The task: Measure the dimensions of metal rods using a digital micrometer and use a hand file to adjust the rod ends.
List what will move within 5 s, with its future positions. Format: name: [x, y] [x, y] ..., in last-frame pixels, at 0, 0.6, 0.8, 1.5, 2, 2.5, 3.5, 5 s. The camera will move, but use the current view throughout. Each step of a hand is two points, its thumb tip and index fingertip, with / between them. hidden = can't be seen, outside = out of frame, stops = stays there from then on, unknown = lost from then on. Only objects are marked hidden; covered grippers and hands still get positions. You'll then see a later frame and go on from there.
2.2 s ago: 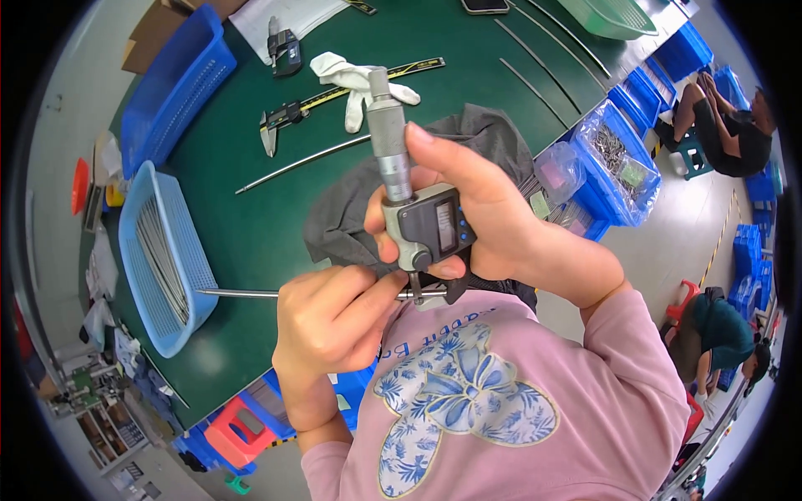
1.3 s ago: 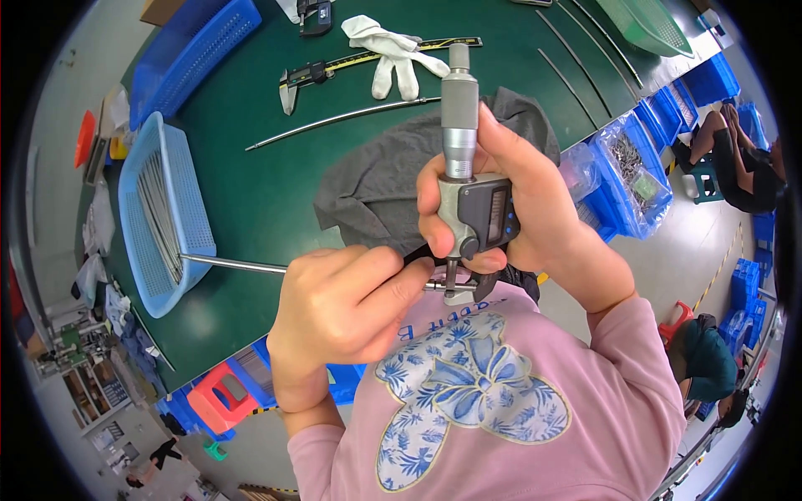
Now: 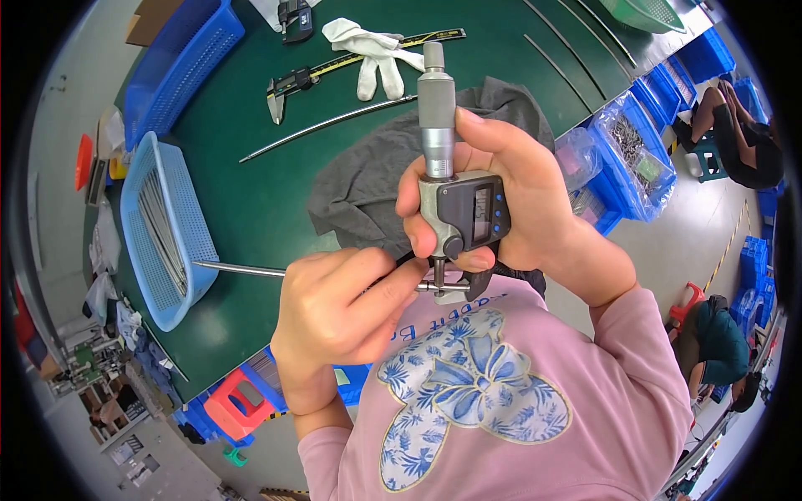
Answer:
gray digital micrometer: [451, 190] [447, 195] [452, 194] [450, 197] [455, 196] [453, 199] [463, 202] [497, 212]
steel rod with a stepped end: [279, 273] [279, 274] [279, 274] [279, 274] [281, 276] [279, 274] [282, 275] [284, 289]
left hand: [399, 291]/[417, 270] [397, 293]/[416, 268] [399, 292]/[418, 269] [396, 292]/[417, 268] [401, 296]/[420, 272] [400, 296]/[416, 273] [409, 303]/[417, 274] [412, 281]/[419, 256]
right hand: [464, 102]/[403, 206] [458, 100]/[399, 214] [463, 107]/[404, 210] [462, 106]/[402, 217] [467, 109]/[409, 212] [466, 107]/[406, 218] [476, 112]/[411, 214] [484, 268]/[460, 222]

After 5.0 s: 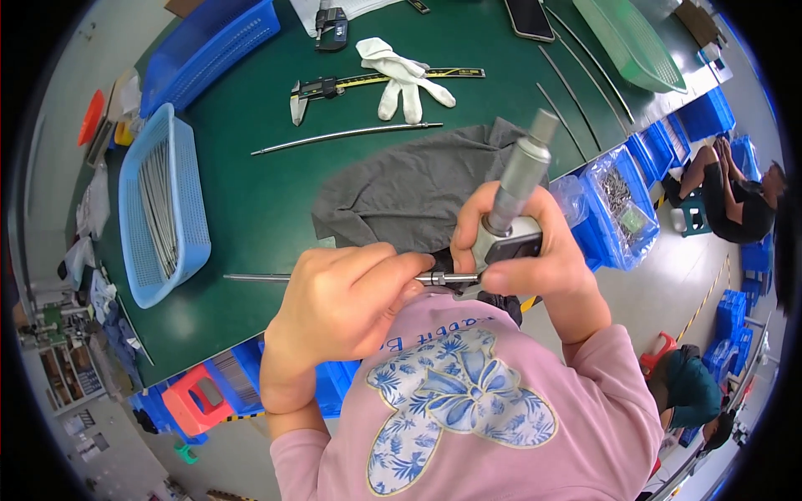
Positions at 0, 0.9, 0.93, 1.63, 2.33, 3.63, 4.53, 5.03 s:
gray digital micrometer: [504, 229] [512, 214] [511, 213] [500, 66] [518, 76] [518, 76] hidden hidden
steel rod with a stepped end: [284, 278] [288, 285] [290, 283] [357, 250] [382, 234] stops
thin flat hand file: [564, 123] [564, 123] [564, 123] [564, 123] [564, 120] [499, 231] [480, 205] [480, 204]
left hand: [409, 289]/[420, 266] [419, 273]/[427, 254] [420, 269]/[429, 250] [453, 229]/[450, 224] [464, 228]/[464, 219] [464, 224]/[467, 212] [465, 225]/[467, 218] [465, 224]/[465, 220]
right hand: [483, 280]/[466, 237] [485, 263]/[476, 223] [483, 260]/[475, 220] [501, 49]/[504, 61] [573, 145]/[578, 146] [505, 244]/[501, 244] [484, 242]/[484, 239] [484, 242]/[485, 240]

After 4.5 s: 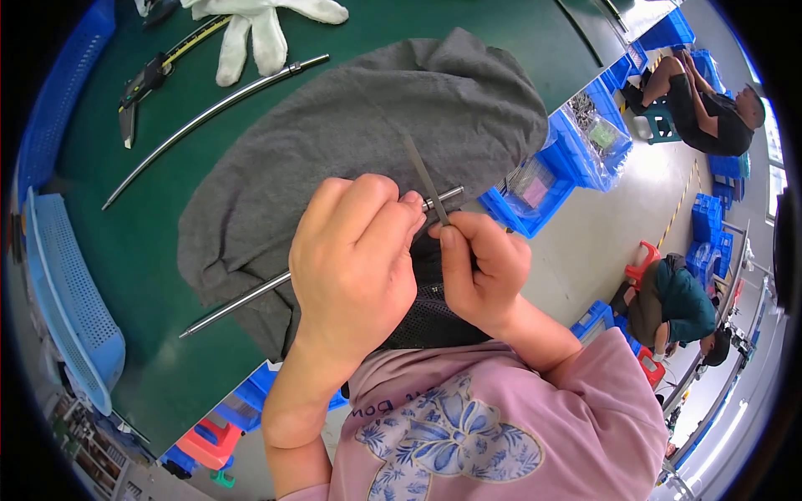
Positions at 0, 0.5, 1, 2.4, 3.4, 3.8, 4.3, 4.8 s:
thin flat hand file: [430, 187] [429, 187] [425, 183] [437, 194] [456, 185] [427, 204] [424, 200] [423, 185]
left hand: [410, 215]/[411, 208] [410, 214]/[408, 214] [408, 213]/[405, 218] [410, 209]/[406, 220] [402, 217]/[403, 217] [403, 218]/[402, 213] [409, 212]/[400, 223] [407, 208]/[401, 222]
right hand: [445, 228]/[444, 227] [445, 228]/[446, 228] [444, 227]/[444, 225] [452, 244]/[459, 239] [479, 234]/[477, 234] [462, 245]/[453, 244] [451, 252]/[454, 247] [455, 240]/[463, 235]

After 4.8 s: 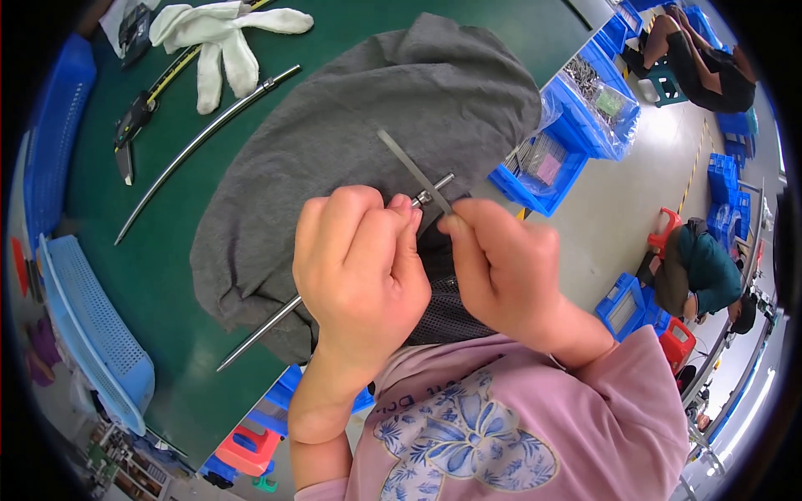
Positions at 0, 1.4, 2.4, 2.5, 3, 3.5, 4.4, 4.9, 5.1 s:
gray digital micrometer: hidden outside outside outside outside hidden [214, 19] [243, 481] outside
steel rod with a stepped end: [293, 303] [280, 278] [160, 449] [161, 449] [162, 464] [166, 427] [156, 433] [169, 445] [168, 446]
thin flat hand file: [420, 179] outside stops
dark gray cloth: [356, 155] [275, 193] [174, 325] stops
left hand: [405, 206]/[398, 222] [381, 187]/[373, 194] [214, 373]/[188, 420] [218, 378]/[191, 423] [233, 408]/[216, 467] [236, 318]/[234, 352] [312, 380]/[293, 427] [344, 408]/[328, 441] [345, 409]/[327, 443]
right hand: [459, 232]/[465, 226] [401, 135]/[400, 120] outside outside outside unknown

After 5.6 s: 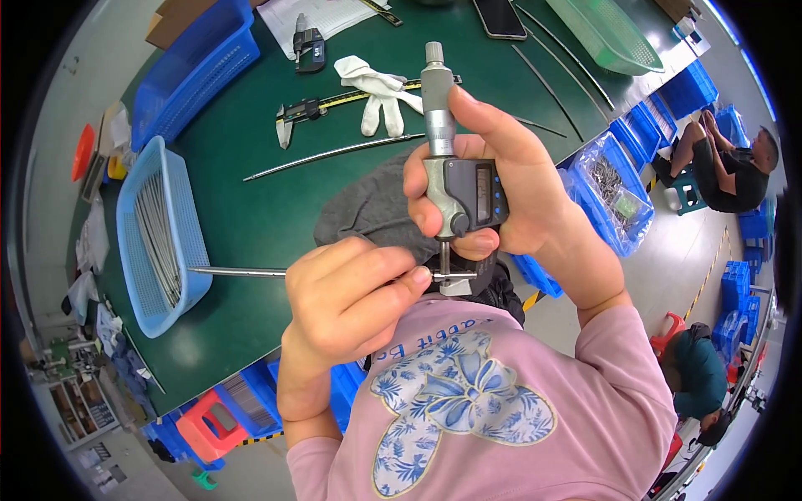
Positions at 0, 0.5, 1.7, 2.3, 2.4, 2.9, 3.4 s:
gray digital micrometer: [456, 178] [448, 182] [446, 185] [454, 187] [454, 188] [457, 189] [462, 198]
steel rod with a stepped end: [279, 273] [277, 271] [280, 269] [283, 267] [285, 268] [288, 260] [300, 258]
left hand: [415, 275]/[404, 281] [410, 275]/[404, 283] [411, 279]/[405, 286] [416, 285]/[411, 290] [413, 286]/[411, 291] [414, 283]/[413, 286] [425, 301]/[419, 303]
right hand: [463, 89]/[412, 188] [455, 88]/[400, 195] [454, 104]/[397, 203] [460, 103]/[405, 199] [457, 103]/[405, 203] [465, 113]/[409, 201] [466, 117]/[414, 221]

